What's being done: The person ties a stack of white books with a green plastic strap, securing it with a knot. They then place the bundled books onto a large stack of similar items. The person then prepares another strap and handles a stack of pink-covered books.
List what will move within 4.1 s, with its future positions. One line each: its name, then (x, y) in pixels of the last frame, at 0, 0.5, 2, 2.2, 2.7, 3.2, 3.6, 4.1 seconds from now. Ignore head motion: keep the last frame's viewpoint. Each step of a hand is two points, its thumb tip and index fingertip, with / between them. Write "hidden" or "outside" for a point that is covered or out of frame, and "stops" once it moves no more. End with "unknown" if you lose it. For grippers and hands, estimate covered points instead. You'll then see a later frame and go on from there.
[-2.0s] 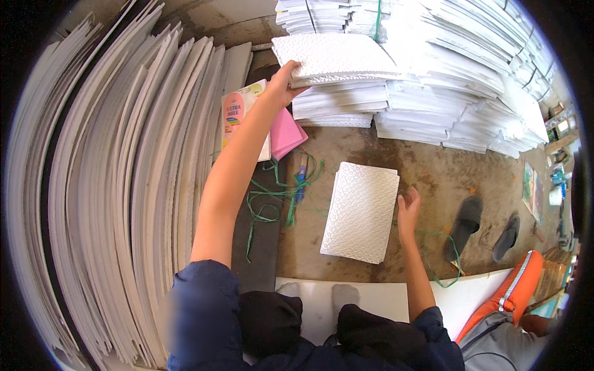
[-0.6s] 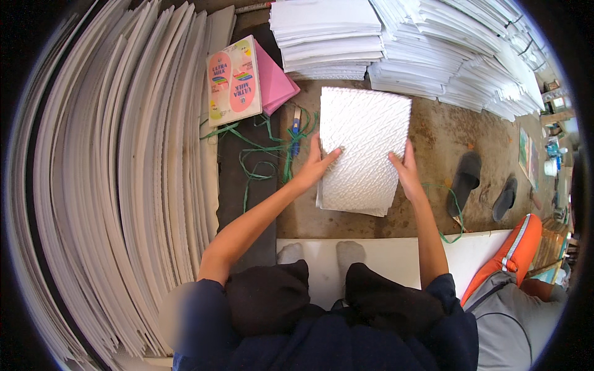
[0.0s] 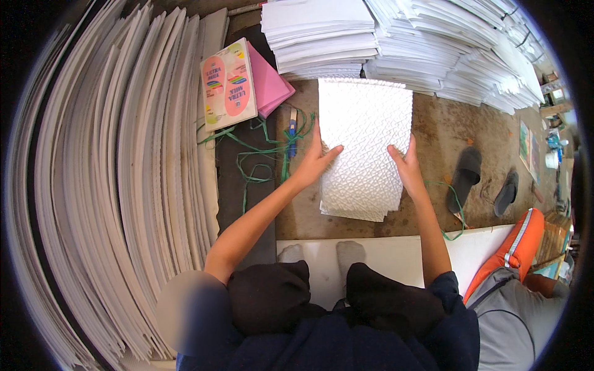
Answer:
bunch of embossed white foam sheets: (364, 147) (358, 174) stops
narrow plain white sheet: (317, 17) (317, 17) (365, 162) (368, 161) (362, 170) (360, 169) (359, 160) (360, 163)
left hand: (343, 150)/(319, 120) (284, 81)/(270, 70) (339, 165)/(331, 150) (343, 173)/(333, 150) (348, 172)/(326, 147) (353, 170)/(329, 142) (344, 148)/(324, 124) (270, 41)/(264, 49)
right hand: (389, 149)/(402, 132) (397, 156)/(415, 143) (387, 171)/(401, 150) (386, 172)/(401, 150) (380, 168)/(405, 153) (367, 169)/(396, 144) (370, 158)/(397, 136) (378, 124)/(399, 109)

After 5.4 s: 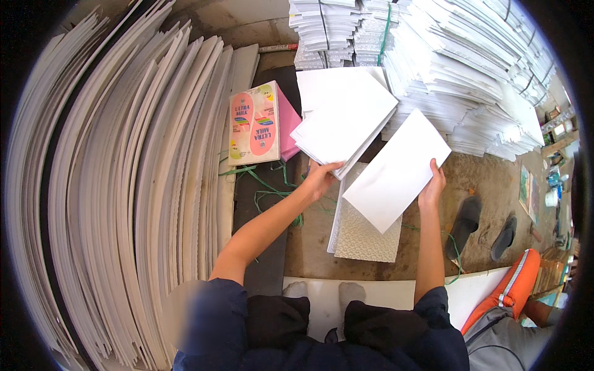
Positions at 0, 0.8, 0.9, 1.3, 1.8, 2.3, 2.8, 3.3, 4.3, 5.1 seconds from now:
bunch of embossed white foam sheets: (368, 237) (368, 237) (368, 237) (368, 237) (368, 237) (368, 237) (368, 237) (368, 237) (368, 237) (380, 223)
narrow plain white sheet: (397, 170) (424, 186) (438, 184) (435, 161) (436, 160) (436, 160) (436, 160) hidden hidden hidden
bunch of plain white sheets: (345, 121) (419, 175) (434, 175) (432, 169) (434, 172) (434, 172) (434, 172) hidden hidden hidden
bunch of plain white sheets: (320, 83) (320, 83) (320, 83) (320, 83) (342, 92) (341, 95) (405, 176) (433, 163) stops
wide off-white sheet: hidden hidden hidden hidden hidden hidden (348, 96) (348, 95) (388, 170) (373, 212)
left hand: (343, 163)/(332, 148) (393, 177)/(393, 175) (407, 167)/(403, 169) (421, 171)/(412, 164) (309, 102)/(299, 103) (320, 105)/(316, 107) (364, 177)/(365, 168) (313, 116)/(316, 119) (327, 167)/(333, 166) (335, 208)/(329, 216)
right hand: (432, 159)/(429, 156) (450, 186)/(441, 180) (459, 187)/(451, 185) (446, 188)/(447, 196) (390, 122)/(396, 117) (364, 110)/(362, 115) (419, 185)/(425, 182) (428, 174)/(437, 183) (410, 188)/(412, 175) (356, 222)/(374, 195)

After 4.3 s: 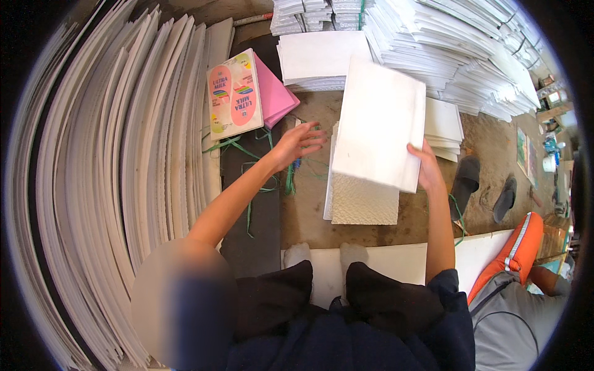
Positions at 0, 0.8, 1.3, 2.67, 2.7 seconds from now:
bunch of embossed white foam sheets: (365, 201) (376, 185) (383, 175) (375, 179) (375, 179)
stack of embossed white foam sheets: hidden hidden (360, 175) (340, 209) (340, 209)
wide off-white sheet: (380, 125) (367, 172) (396, 175) hidden hidden
left hand: (313, 128)/(319, 128) (327, 174)/(321, 183) (368, 184)/(344, 180) (339, 169)/(335, 168) (344, 170)/(338, 167)
right hand: (405, 145)/(405, 132) (351, 186)/(366, 155) (388, 185)/(405, 159) (405, 168)/(416, 160) (402, 169)/(414, 162)

